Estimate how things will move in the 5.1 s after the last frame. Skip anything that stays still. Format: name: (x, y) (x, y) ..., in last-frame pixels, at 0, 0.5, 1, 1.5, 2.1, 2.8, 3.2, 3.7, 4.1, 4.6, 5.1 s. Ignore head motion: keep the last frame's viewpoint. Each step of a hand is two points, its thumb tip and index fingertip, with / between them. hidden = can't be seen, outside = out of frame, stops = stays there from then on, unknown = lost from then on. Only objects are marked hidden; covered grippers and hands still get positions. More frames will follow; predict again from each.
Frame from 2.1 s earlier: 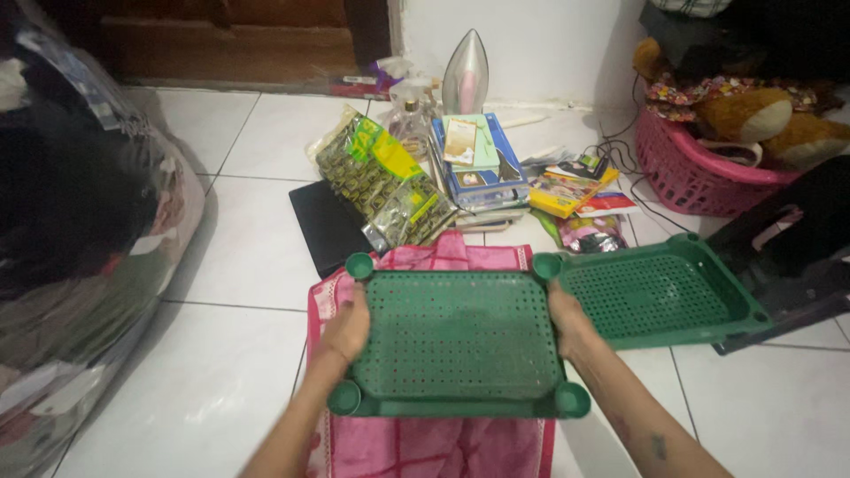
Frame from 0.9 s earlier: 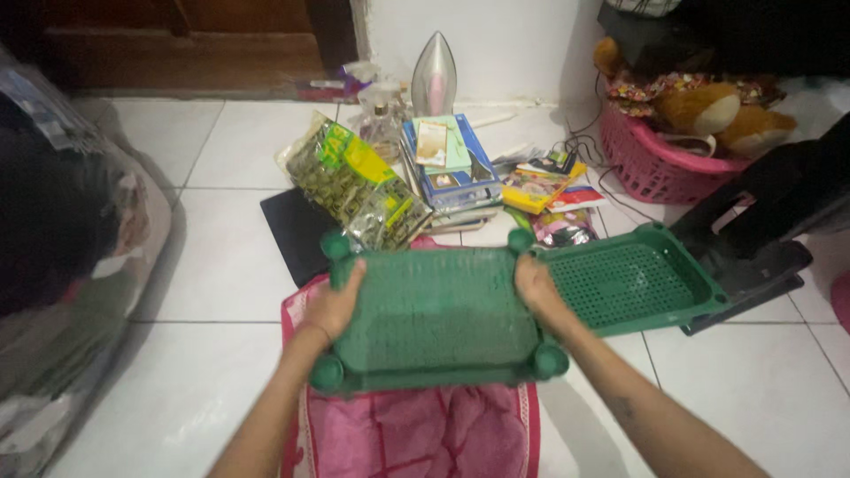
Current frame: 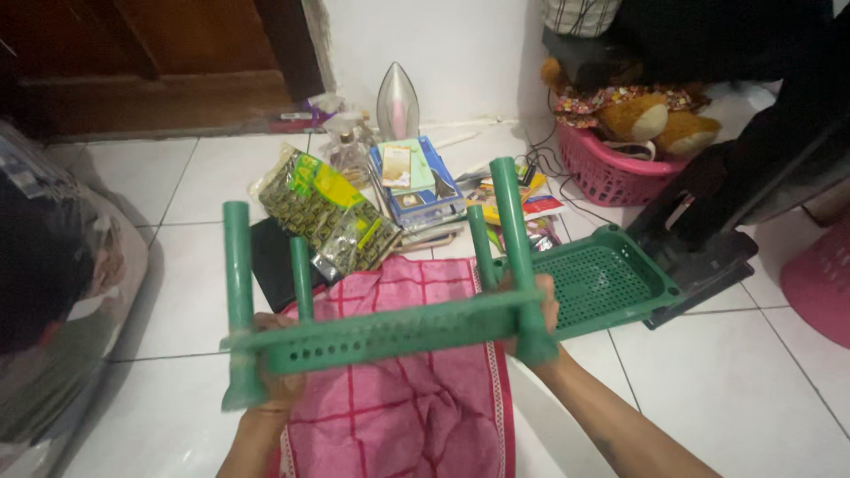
green rack tray with legs: (392, 332) (407, 316) (378, 297) (347, 276) (375, 299) (396, 307) (403, 331) (392, 313) (397, 322) (397, 333) (397, 333)
green perforated tray: (598, 283) (598, 283) (598, 283) (598, 283) (598, 283) (598, 283) (598, 283) (598, 283) (598, 283) (588, 293) (504, 234)
left hand: (307, 350)/(285, 318) (286, 331)/(284, 295) (344, 345)/(331, 312) (409, 318)/(420, 290) (494, 404)/(510, 383) (228, 261)/(273, 261) (279, 255)/(320, 273) (321, 310)/(324, 323) (336, 375)/(325, 351) (315, 333)/(298, 313) (270, 245)/(259, 224)
right hand: (497, 301)/(507, 287) (530, 292)/(526, 280) (525, 285)/(528, 239) (417, 272)/(432, 227) (440, 215)/(466, 241) (478, 234)/(511, 252) (485, 239)/(521, 255) (477, 267)/(480, 285) (525, 318)/(547, 276) (610, 310)/(644, 336) (559, 211)/(562, 191)

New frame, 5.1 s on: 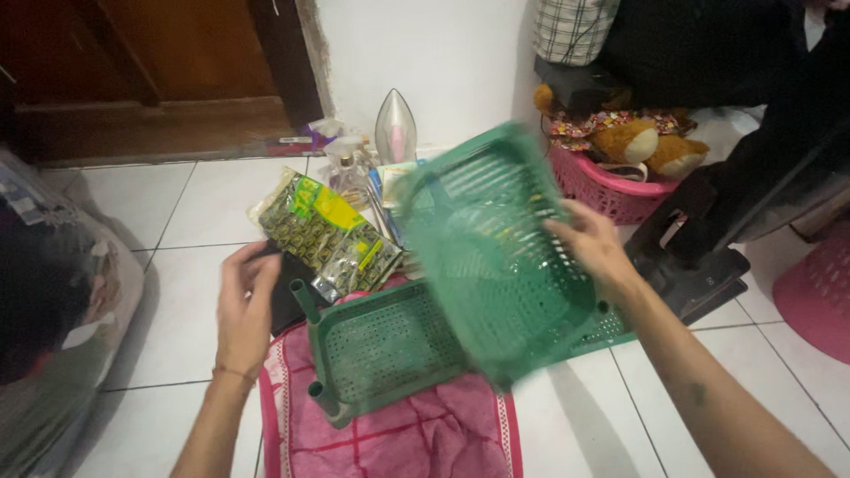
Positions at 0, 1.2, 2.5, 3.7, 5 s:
green perforated tray: (498, 252) (393, 290) (396, 302) (388, 298) (396, 297)
left hand: (271, 265)/(260, 244) (312, 304)/(309, 301) (297, 254)/(300, 267) (300, 229)/(289, 244) (411, 277)/(409, 248)
right hand: (551, 229)/(553, 210) (470, 242)/(465, 229) (428, 209)/(440, 216) (405, 209)/(408, 199) (499, 327)/(491, 308)

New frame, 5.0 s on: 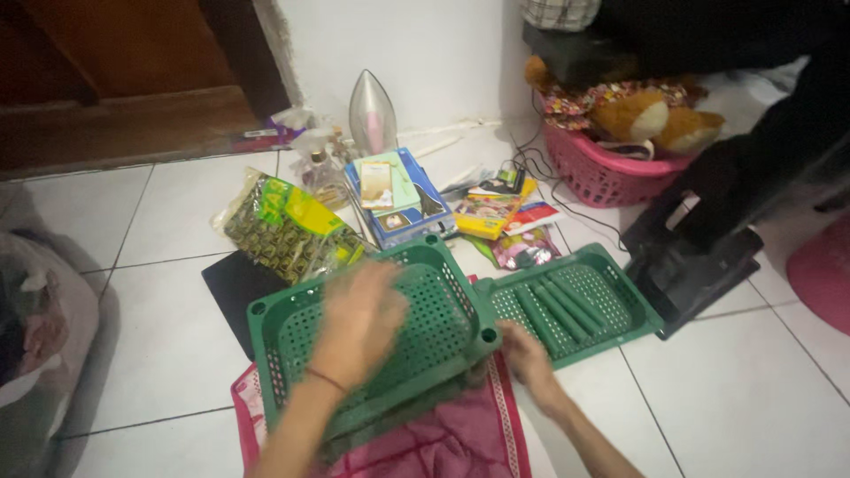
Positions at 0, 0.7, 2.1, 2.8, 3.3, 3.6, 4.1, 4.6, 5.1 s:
green rack tray with legs: (405, 418) (400, 401) (386, 438) (386, 438) (386, 438) (381, 413) (365, 447) (361, 444) (458, 385)
green perforated tray: (379, 339) (357, 297) (363, 353) (363, 353) (363, 353) (355, 314) (314, 294) (329, 290) (315, 264)
left hand: (397, 308)/(393, 272) (456, 319)/(462, 270) (248, 344)/(182, 318) (277, 352)/(199, 334) (255, 436)/(238, 412) (286, 415)/(277, 407) (193, 379)/(228, 395) (209, 381)/(235, 396) (283, 384)/(235, 344)
right hand: (499, 351)/(489, 328) (467, 346)/(473, 355) (450, 255)/(480, 208) (429, 293)/(449, 246) (493, 321)/(484, 304) (472, 345)/(473, 326) (474, 309)/(476, 288) (477, 305)/(472, 290) (374, 424)/(389, 384)

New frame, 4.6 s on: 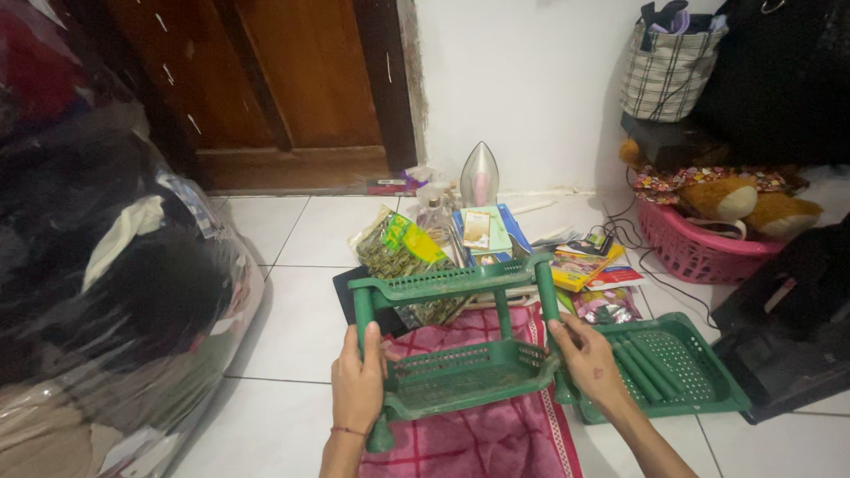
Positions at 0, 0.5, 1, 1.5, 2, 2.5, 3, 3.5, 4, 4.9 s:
green rack tray with legs: (462, 376) (530, 319) (527, 332) (490, 368) (519, 389) (503, 385) (392, 382) (425, 349) (482, 406) (471, 411)
green perforated tray: (452, 280) (459, 248) (470, 261) (410, 283) (413, 315) (418, 296) (404, 288) (438, 274) (473, 332) (468, 338)
left hand: (371, 326)/(379, 345) (414, 336)/(386, 310) (450, 333)/(397, 307) (351, 346)/(352, 339) (337, 339)/(331, 331) (338, 335)/(318, 327) (468, 306)/(424, 286) (503, 344)/(476, 315) (406, 338)/(378, 301) (405, 348)/(391, 298)
right hand: (551, 328)/(549, 320) (470, 371)/(484, 343) (455, 390)/(464, 352) (589, 281)/(613, 245) (560, 306)/(559, 283) (550, 290)/(556, 263) (468, 328)/(456, 319) (505, 294)/(491, 303) (552, 345)/(543, 353) (661, 360)/(672, 354)

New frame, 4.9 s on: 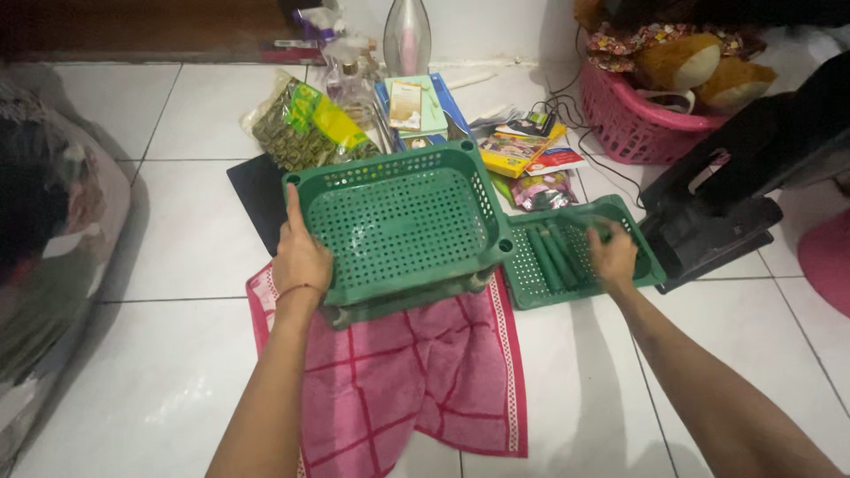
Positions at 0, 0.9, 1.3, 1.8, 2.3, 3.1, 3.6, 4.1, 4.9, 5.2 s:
green plastic tube: (595, 239) (477, 92) (474, 113) (453, 112) (462, 127) (476, 125) (475, 126) (479, 141) (471, 119) (471, 119)
green plastic tube: (571, 252) (571, 252) (571, 252) (571, 252) (571, 252) hidden hidden hidden (566, 257) (580, 131)
left hand: (314, 245)/(285, 185) (315, 253)/(278, 190) (307, 255)/(275, 190) (308, 255)/(272, 194) (300, 255)/(277, 195) (302, 255)/(280, 196) (306, 254)/(284, 196) (306, 261)/(283, 201) (303, 252)/(282, 194) (305, 252)/(279, 194)
right hand: (591, 231)/(601, 223) (486, 80)/(493, 82) (475, 100)/(485, 98) (450, 106)/(457, 101) (392, 2)/outside (467, 69)/(473, 105) (466, 75)/(472, 108) (469, 96)/(475, 126) (549, 249)/(559, 252) (578, 150)/(599, 144)

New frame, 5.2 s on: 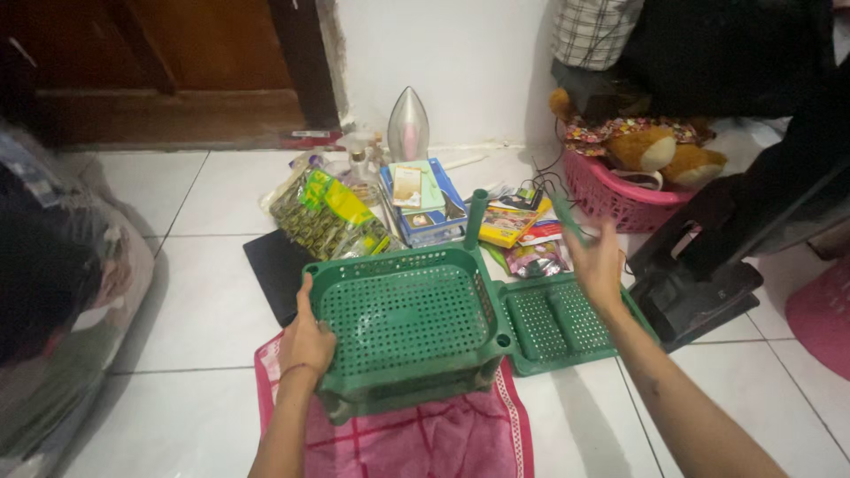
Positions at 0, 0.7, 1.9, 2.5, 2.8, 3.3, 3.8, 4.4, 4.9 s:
green plastic tube: (564, 212) (304, 231) (291, 243) (290, 233) (295, 237) (301, 247) stops
green plastic tube: (575, 319) hidden hidden hidden hidden (595, 313) (573, 243) (534, 291) (520, 297)
left hand: (321, 327)/(301, 273) (329, 330)/(295, 286) (330, 325)/(290, 288) (329, 328)/(287, 289) (333, 329)/(290, 289) (334, 326)/(305, 291) stops
right hand: (564, 230)/(582, 224) (288, 196)/(302, 212) (268, 210)/(276, 233) (258, 219)/(279, 235) (263, 225)/(270, 223) (581, 305)/(606, 296) (575, 255)/(592, 251) (543, 252)/(539, 256) (525, 265)/(527, 264)

